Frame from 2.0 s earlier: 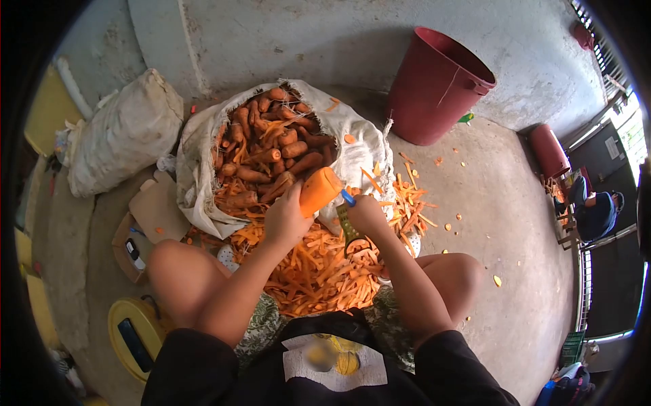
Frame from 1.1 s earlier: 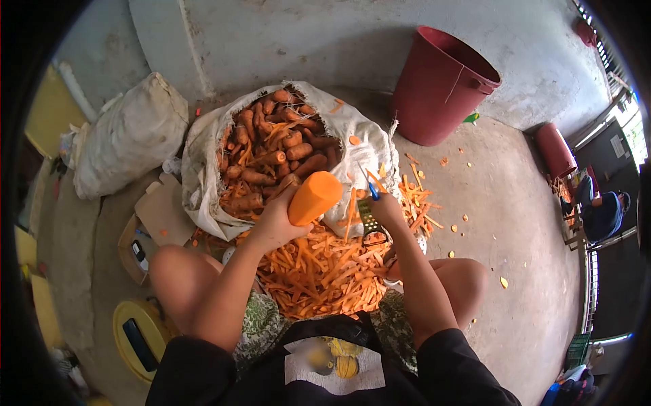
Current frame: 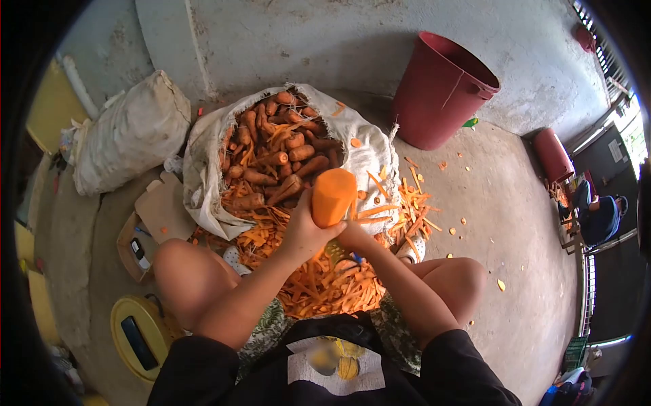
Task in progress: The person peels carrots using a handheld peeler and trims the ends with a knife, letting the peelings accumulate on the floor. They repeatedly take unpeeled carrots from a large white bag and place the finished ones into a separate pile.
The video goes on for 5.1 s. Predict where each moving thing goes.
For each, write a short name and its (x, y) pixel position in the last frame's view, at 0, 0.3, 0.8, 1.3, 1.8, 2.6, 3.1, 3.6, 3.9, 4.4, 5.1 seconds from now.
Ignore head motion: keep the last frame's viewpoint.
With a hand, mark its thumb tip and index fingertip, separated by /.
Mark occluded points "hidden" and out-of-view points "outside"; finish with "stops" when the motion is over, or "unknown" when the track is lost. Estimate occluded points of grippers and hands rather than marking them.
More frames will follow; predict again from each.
large peeled carrot: (333, 198) (317, 213) (345, 203) (327, 215) (330, 228) (339, 250) (335, 233) (327, 202) (323, 216) (316, 219) (321, 258)
green peeler: (335, 254) (314, 270) (396, 229) (373, 197) (350, 207) (370, 191) (421, 174) (383, 227) (363, 227) (361, 227) (342, 236)
blue-handled knife: (357, 258) (365, 235) (384, 182) (403, 172) (385, 178) (399, 177) (453, 166) (385, 193) (393, 191) (391, 197) (364, 198)
left hand: (342, 223)/(328, 187) (308, 192)/(305, 181) (299, 203)/(303, 186) (322, 197)/(344, 209) (325, 201)/(349, 206) (334, 214)/(357, 229) (338, 251)/(345, 232) (321, 231)/(316, 206) (338, 238)/(333, 211) (316, 198)/(329, 204) (329, 216)/(320, 239)
right hand: (326, 227)/(328, 225) (309, 241)/(301, 241) (376, 196)/(364, 200) (378, 173)/(373, 181) (363, 176)/(361, 185) (388, 171)/(385, 179) (436, 162)/(429, 169) (380, 202)/(385, 202) (362, 198)/(358, 203) (358, 205)/(353, 201) (344, 208)/(336, 209)

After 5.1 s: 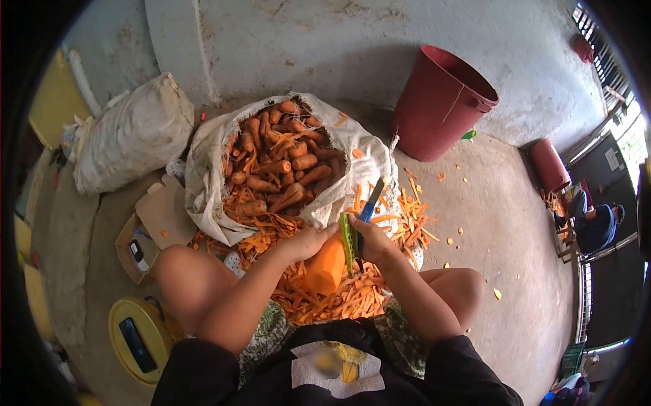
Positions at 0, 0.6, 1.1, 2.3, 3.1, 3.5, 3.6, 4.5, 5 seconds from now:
large peeled carrot: (328, 264) (479, 67) hidden hidden hidden hidden hidden hidden hidden
medium tapered carrot: (262, 185) (262, 185) (262, 185) (260, 173) (332, 173) (335, 235) (336, 231) (349, 230) (361, 232)
green peeler: (348, 244) (513, 80) (421, 185) (411, 212) (396, 185) (347, 211) (345, 210) (357, 202) (410, 180)
blue-handled knife: (369, 207) (535, 69) (441, 164) (402, 194) (419, 158) (380, 180) (378, 181) (393, 180) (442, 175)
left hand: (337, 224)/(327, 246) (319, 226)/(307, 231) (308, 230)/(295, 233) (266, 186)/(267, 178) (324, 147)/(345, 166) (331, 201)/(350, 206) (331, 200)/(349, 204) (348, 200)/(363, 210) (362, 209)/(374, 226)
right hand: (350, 217)/(342, 217) (517, 66)/(514, 70) (426, 166)/(422, 168) (403, 199)/(406, 198) (404, 158)/(399, 167) (361, 182)/(355, 190) (360, 181)/(353, 190) (379, 174)/(374, 185) (427, 170)/(417, 174)

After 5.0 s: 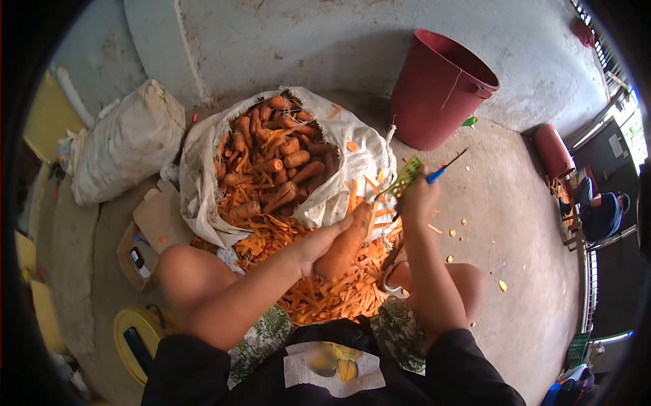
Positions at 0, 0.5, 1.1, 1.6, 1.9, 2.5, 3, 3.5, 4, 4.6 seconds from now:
medium tapered carrot: (344, 245) (350, 252) (346, 247) (338, 246) (323, 246) (325, 247) (327, 238) (343, 242) (356, 251) (345, 242)
green peeler: (403, 179) (404, 176) (406, 172) (381, 178) (335, 211) (331, 215) (362, 190) (400, 172) (413, 175) (370, 192)
blue-handled knife: (438, 173) (431, 170) (435, 167) (409, 167) (371, 189) (365, 192) (401, 174) (436, 166) (441, 170) (402, 180)
left hand: (347, 216)/(361, 233) (349, 219)/(363, 236) (342, 220)/(357, 236) (335, 221)/(349, 235) (325, 212)/(342, 225) (328, 217)/(343, 227) (328, 215)/(345, 227) (338, 224)/(354, 237) (349, 229)/(363, 239) (341, 218)/(358, 232)
right hand: (420, 167)/(410, 172) (420, 163)/(411, 171) (418, 157)/(411, 161) (399, 162)/(393, 168) (360, 178)/(357, 189) (352, 183)/(350, 190) (384, 169)/(376, 176) (415, 161)/(406, 170) (427, 164)/(420, 171) (396, 170)/(391, 180)

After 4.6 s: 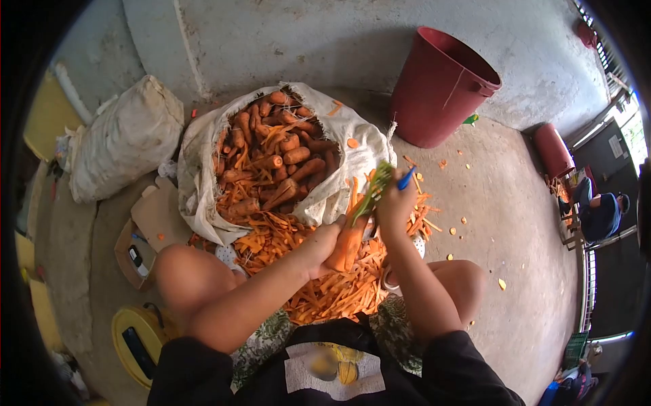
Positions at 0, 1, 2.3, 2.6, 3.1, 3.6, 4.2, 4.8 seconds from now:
medium tapered carrot: (348, 242) (352, 240) (323, 215) (332, 211) (318, 216) (320, 201) (315, 208) (319, 207)
green peeler: (373, 191) (413, 174) (373, 231) (366, 240) (345, 250) (349, 238) (355, 246) (353, 247)
blue-handled knife: (406, 179) (448, 169) (373, 194) (361, 207) (343, 212) (365, 187) (348, 211) (346, 214)
left hand: (344, 217)/(361, 231) (346, 221)/(362, 236) (340, 231)/(337, 209) (338, 235)/(335, 211) (336, 238)/(342, 214) (313, 212)/(315, 189) (321, 231)/(323, 202) (319, 227)/(318, 202)
right hand: (400, 169)/(395, 179) (432, 161)/(423, 171) (370, 201)/(373, 203) (359, 215)/(364, 214) (331, 229)/(330, 232) (343, 205)/(335, 201) (352, 223)/(354, 219) (350, 226)/(356, 220)

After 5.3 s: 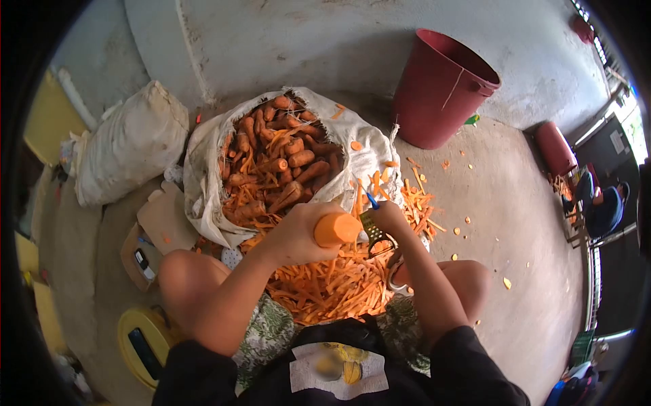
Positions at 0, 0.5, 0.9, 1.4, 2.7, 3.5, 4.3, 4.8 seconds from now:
medium tapered carrot: (337, 229) (328, 229) (348, 247) hidden (458, 57) hidden hidden hidden
short thick carrot: (295, 145) (295, 145) (295, 145) (295, 145) (295, 145) (295, 145) (295, 139) (311, 122)
green peeler: (373, 231) (341, 254) (390, 220) (366, 268) (478, 75) (432, 202) (435, 198) (436, 196)
blue-handled knife: (370, 198) (351, 217) (382, 188) (361, 249) (493, 63) (439, 174) (434, 179) (435, 174)
left hand: (337, 242)/(341, 220) (323, 248)/(319, 220) (311, 252)/(304, 230) (307, 248)/(298, 235) (304, 248)/(297, 236) (290, 215)/(287, 218) (304, 161)/(298, 151) (298, 114)/(296, 105)
right hand: (366, 212)/(369, 215) (333, 228)/(334, 232) (381, 205)/(382, 207) (362, 250)/(362, 252) (477, 73)/(475, 70) (430, 178)/(433, 177) (431, 183)/(433, 180) (432, 177)/(435, 175)

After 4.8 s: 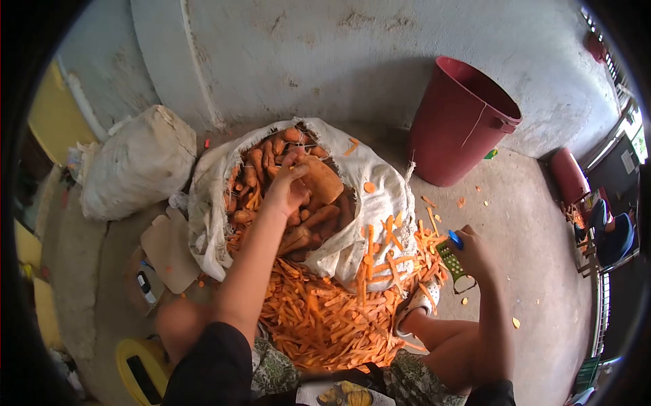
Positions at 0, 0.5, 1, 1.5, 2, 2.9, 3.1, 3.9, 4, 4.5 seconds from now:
short thick carrot: (319, 179) (348, 283) (335, 321) (337, 311) (359, 345) (342, 317) (350, 317) (342, 321) (342, 321) (352, 341)
green peeler: (453, 263) (427, 272) (382, 270) (350, 281) (394, 246) (378, 265) (354, 291) (371, 277) (356, 289) (403, 242)
blue-handled knife: (455, 239) (465, 237) (422, 240) (388, 248) (421, 232) (416, 244) (384, 262) (413, 256) (395, 263) (438, 230)
left hand: (304, 169)/(303, 156) (329, 242)/(355, 248) (320, 283)/(346, 290) (327, 276)/(355, 276) (357, 301)/(374, 315) (344, 280)/(362, 289) (341, 280)/(361, 287) (342, 281)/(361, 291) (343, 282)/(362, 290) (356, 299)/(370, 314)
right hand: (451, 243)/(453, 239) (442, 242)/(436, 245) (399, 241)/(390, 254) (364, 249)/(359, 260) (409, 228)/(402, 240) (399, 239)/(392, 253) (372, 259)/(371, 269) (397, 248)/(388, 263) (377, 259)/(371, 272) (421, 225)/(412, 236)

